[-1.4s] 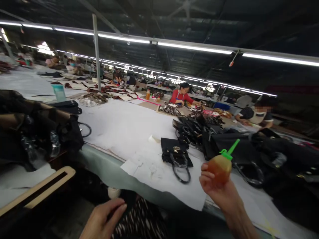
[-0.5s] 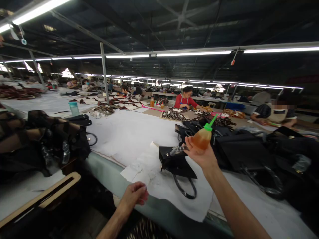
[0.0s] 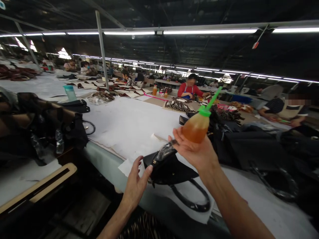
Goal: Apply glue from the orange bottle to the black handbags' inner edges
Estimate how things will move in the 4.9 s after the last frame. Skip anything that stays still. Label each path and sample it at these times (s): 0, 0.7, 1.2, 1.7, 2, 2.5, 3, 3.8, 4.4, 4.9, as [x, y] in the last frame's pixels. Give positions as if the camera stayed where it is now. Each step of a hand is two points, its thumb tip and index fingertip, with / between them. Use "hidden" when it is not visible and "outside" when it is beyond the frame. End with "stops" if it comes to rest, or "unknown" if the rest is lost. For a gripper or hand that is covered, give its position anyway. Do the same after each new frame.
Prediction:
orange glue bottle with green nozzle: [196, 128] [203, 142] [222, 138] [206, 131] [205, 128] [202, 131] [200, 133] [199, 133] [201, 135] [198, 134]
black handbag with gold clasp: [168, 170] [170, 168] [171, 166] [167, 158] [171, 156] [169, 157] [168, 157] [165, 157] stops
right hand: [194, 128]/[189, 127] [198, 142]/[195, 141] [223, 135]/[214, 133] [215, 125]/[201, 127] [214, 124]/[201, 124] [209, 126]/[197, 127] [207, 126]/[196, 126] [208, 127]/[196, 127] [208, 127]/[197, 128] [205, 128]/[195, 128]

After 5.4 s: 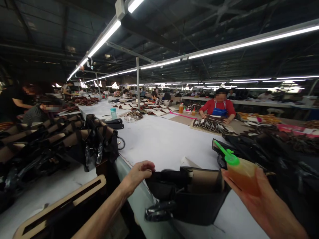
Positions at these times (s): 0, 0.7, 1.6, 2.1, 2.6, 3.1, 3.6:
orange glue bottle with green nozzle: [242, 175] [238, 174] [241, 177] [242, 180] [250, 208] [201, 219] [183, 223]
black handbag with gold clasp: [187, 196] [189, 195] [190, 192] [189, 193] [172, 196] outside outside
left hand: [150, 175]/[154, 169] [186, 184]/[174, 169] unknown
right hand: [253, 165]/[236, 162] [252, 165]/[233, 161] [251, 166]/[234, 162] [254, 169]/[235, 166] [253, 192]/[231, 195] [200, 224]/[201, 203] [180, 228]/[188, 199]

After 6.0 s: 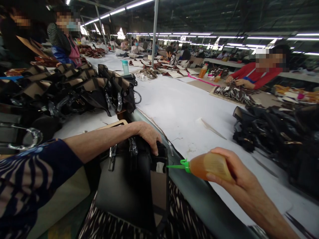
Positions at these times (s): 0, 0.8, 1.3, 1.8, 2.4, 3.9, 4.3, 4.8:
orange glue bottle with green nozzle: [209, 167] [211, 172] [211, 180] [209, 190] [212, 188] [224, 154] [224, 157] [224, 161]
black handbag with gold clasp: [132, 185] [136, 182] [137, 177] [141, 173] [149, 161] [181, 145] [179, 148] [177, 156]
left hand: [157, 157]/[157, 157] [159, 156]/[158, 156] [159, 155]/[159, 154] [160, 151]/[159, 150] [163, 144]/[164, 143] [193, 133]/[191, 132] [191, 140]/[189, 140] [190, 146]/[187, 147]
right hand: [209, 171]/[211, 155] [211, 175]/[214, 159] [212, 184]/[212, 167] [210, 189]/[208, 175] [212, 191]/[211, 176] [226, 153]/[229, 149] [225, 156]/[228, 152] [226, 160]/[228, 155]

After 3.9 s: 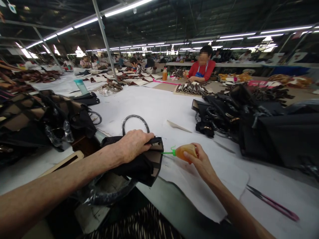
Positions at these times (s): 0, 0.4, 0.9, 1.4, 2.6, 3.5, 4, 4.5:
orange glue bottle with green nozzle: [185, 153] [185, 156] [185, 161] [185, 166] [185, 195] [197, 218] [222, 188] [280, 159]
black handbag with gold clasp: [137, 163] [134, 169] [131, 180] [133, 182] [129, 189] [128, 187] [128, 181] [122, 176]
left hand: [148, 144]/[147, 143] [146, 153]/[145, 153] [145, 161]/[142, 164] [141, 175]/[141, 176] [138, 181]/[138, 181] [141, 164]/[139, 164] [140, 160]/[138, 157] [125, 156]/[123, 149]
right hand: [186, 151]/[189, 146] [185, 155]/[188, 149] [185, 160]/[188, 152] [186, 164]/[188, 157] [184, 195]/[186, 178] [197, 211]/[192, 206] [218, 185]/[208, 179] [270, 163]/[265, 153]

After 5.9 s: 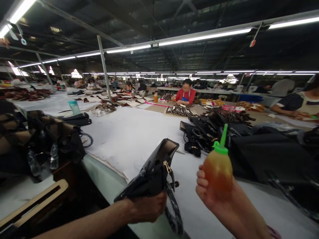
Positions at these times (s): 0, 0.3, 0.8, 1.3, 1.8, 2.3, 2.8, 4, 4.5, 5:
orange glue bottle with green nozzle: [218, 173] [174, 126] [165, 128] [178, 133] [171, 140] [170, 143] [169, 143] [163, 150] [167, 145] [168, 147]
black handbag with gold clasp: hidden [141, 175] [136, 166] [150, 173] [145, 179] [146, 180] [144, 179] [149, 179] [148, 174] [150, 175]
right hand: [213, 168]/[206, 167] [177, 126]/[169, 129] [171, 125]/[162, 130] [181, 129]/[169, 134] [176, 133]/[167, 133] [175, 135]/[168, 134] [173, 135]/[167, 134] [164, 142]/[159, 138] [171, 136]/[163, 137] [170, 138]/[163, 138]

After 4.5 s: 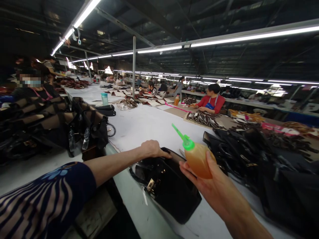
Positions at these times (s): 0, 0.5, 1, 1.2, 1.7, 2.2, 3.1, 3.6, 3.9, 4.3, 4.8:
orange glue bottle with green nozzle: [199, 160] [200, 163] [208, 164] [210, 163] [215, 192] [205, 207] [189, 207] [185, 209] [185, 212] [186, 219] [191, 236]
black handbag with gold clasp: [169, 185] [172, 186] [174, 186] [176, 186] [150, 211] outside outside outside outside outside outside
left hand: [173, 158]/[158, 152] [164, 157]/[163, 153] [166, 159]/[170, 157] [171, 157]/[172, 154] [163, 164]/[154, 162] [138, 202]/[131, 193] [135, 206]/[129, 197] [137, 203]/[129, 197] [135, 205]/[129, 198] [135, 203]/[131, 197] [135, 200]/[130, 195]
right hand: [206, 151]/[193, 148] [207, 154]/[194, 151] [213, 155]/[201, 153] [215, 153]/[204, 151] [222, 180]/[203, 182] [204, 208]/[206, 191] [189, 215]/[198, 187] [186, 216]/[193, 192] [183, 218]/[190, 191] [183, 225]/[190, 198] outside/[194, 209]

